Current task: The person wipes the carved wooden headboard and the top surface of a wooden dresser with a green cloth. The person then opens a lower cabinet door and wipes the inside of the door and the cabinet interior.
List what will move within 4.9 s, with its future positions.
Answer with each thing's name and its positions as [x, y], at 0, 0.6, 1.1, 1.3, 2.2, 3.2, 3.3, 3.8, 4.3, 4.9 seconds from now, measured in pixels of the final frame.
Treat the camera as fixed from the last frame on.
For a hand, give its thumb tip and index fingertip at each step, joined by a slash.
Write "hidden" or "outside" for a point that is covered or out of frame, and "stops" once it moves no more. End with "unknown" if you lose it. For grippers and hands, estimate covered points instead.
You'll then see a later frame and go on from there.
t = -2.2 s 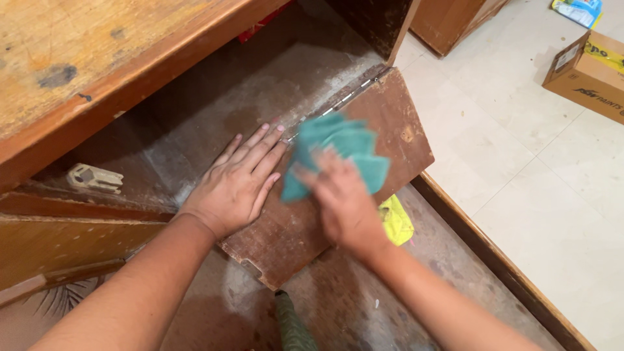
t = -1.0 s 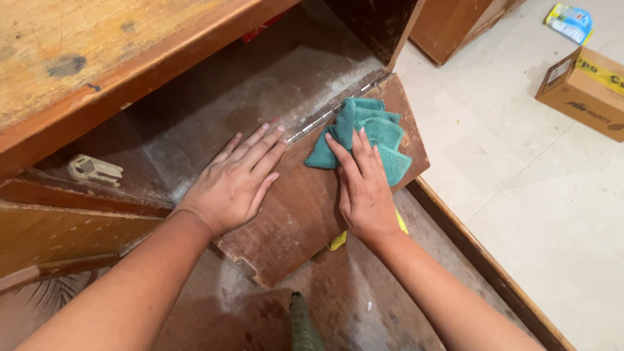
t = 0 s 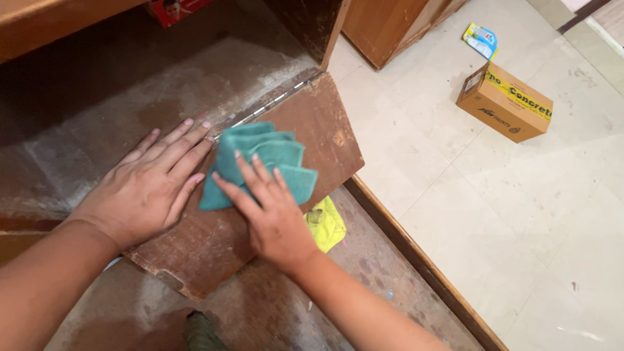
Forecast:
green cloth: [258, 166] [254, 170] [253, 177] [252, 177] [252, 176] [297, 134] [297, 134] [303, 131] [296, 134] [312, 126]
right hand: [257, 207]/[220, 171] [256, 219]/[215, 182] [254, 226]/[212, 187] [254, 226]/[210, 188] [252, 225]/[212, 188] [282, 172]/[262, 135] [283, 174]/[262, 134] [290, 171]/[269, 132] [281, 174]/[259, 134] [289, 162]/[270, 131]

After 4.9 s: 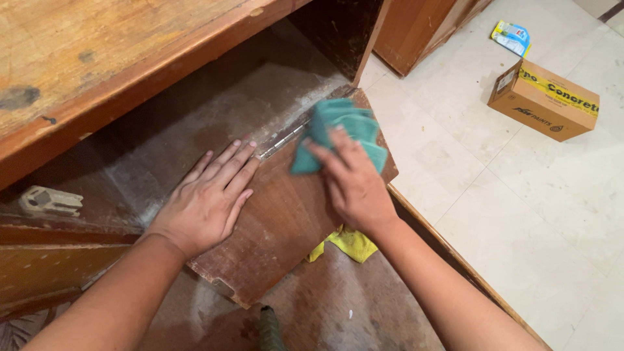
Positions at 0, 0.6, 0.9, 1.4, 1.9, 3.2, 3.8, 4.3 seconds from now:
green cloth: [342, 138] [315, 157] [323, 150] [296, 174] [326, 149] [301, 166] [323, 151] [323, 155]
left hand: [249, 193]/[256, 156] [249, 192]/[256, 156] [250, 192]/[256, 156] [247, 196]/[252, 162] [246, 196]/[253, 159] [257, 191]/[275, 140] [275, 185]/[296, 134] [275, 184]/[290, 141]
right hand: [322, 173]/[305, 146] [303, 194]/[281, 177] [309, 190]/[287, 170] [298, 213]/[274, 199] [317, 184]/[299, 171] [304, 204]/[293, 206] [320, 179]/[305, 174] [310, 182]/[299, 151]

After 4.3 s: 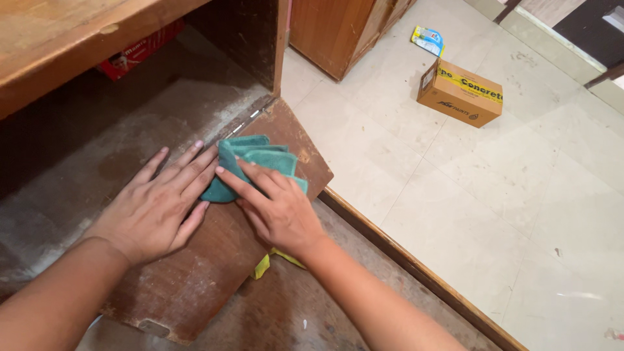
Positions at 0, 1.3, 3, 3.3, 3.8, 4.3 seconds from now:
green cloth: [253, 169] [247, 197] [314, 164] [284, 113] [317, 162] [293, 123]
right hand: [244, 198]/[225, 167] [238, 234]/[216, 202] [305, 173]/[308, 136] [281, 130]/[273, 89] [309, 172]/[311, 136] [288, 136]/[284, 98]

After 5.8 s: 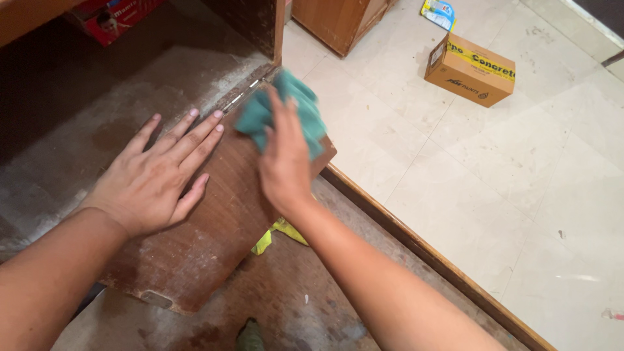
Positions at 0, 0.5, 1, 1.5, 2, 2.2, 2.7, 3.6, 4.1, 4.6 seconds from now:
green cloth: [284, 114] [313, 148] [263, 114] [312, 160] [301, 144] [318, 161] [252, 150] [259, 160] [238, 174] [298, 127]
left hand: [205, 179]/[217, 126] [205, 179]/[217, 126] [207, 178]/[215, 129] [206, 178]/[217, 126] [206, 177]/[217, 126] [206, 176]/[217, 125] [207, 186]/[221, 124] [222, 207]/[220, 124] [223, 215]/[221, 125] [226, 211]/[225, 122]
right hand: [266, 128]/[269, 89] [300, 156]/[314, 120] [254, 146]/[243, 96] [284, 155]/[314, 128] [278, 157]/[288, 119] [295, 156]/[324, 130] [239, 178]/[230, 135] [259, 185]/[229, 150] [235, 206]/[206, 167] [270, 146]/[281, 104]

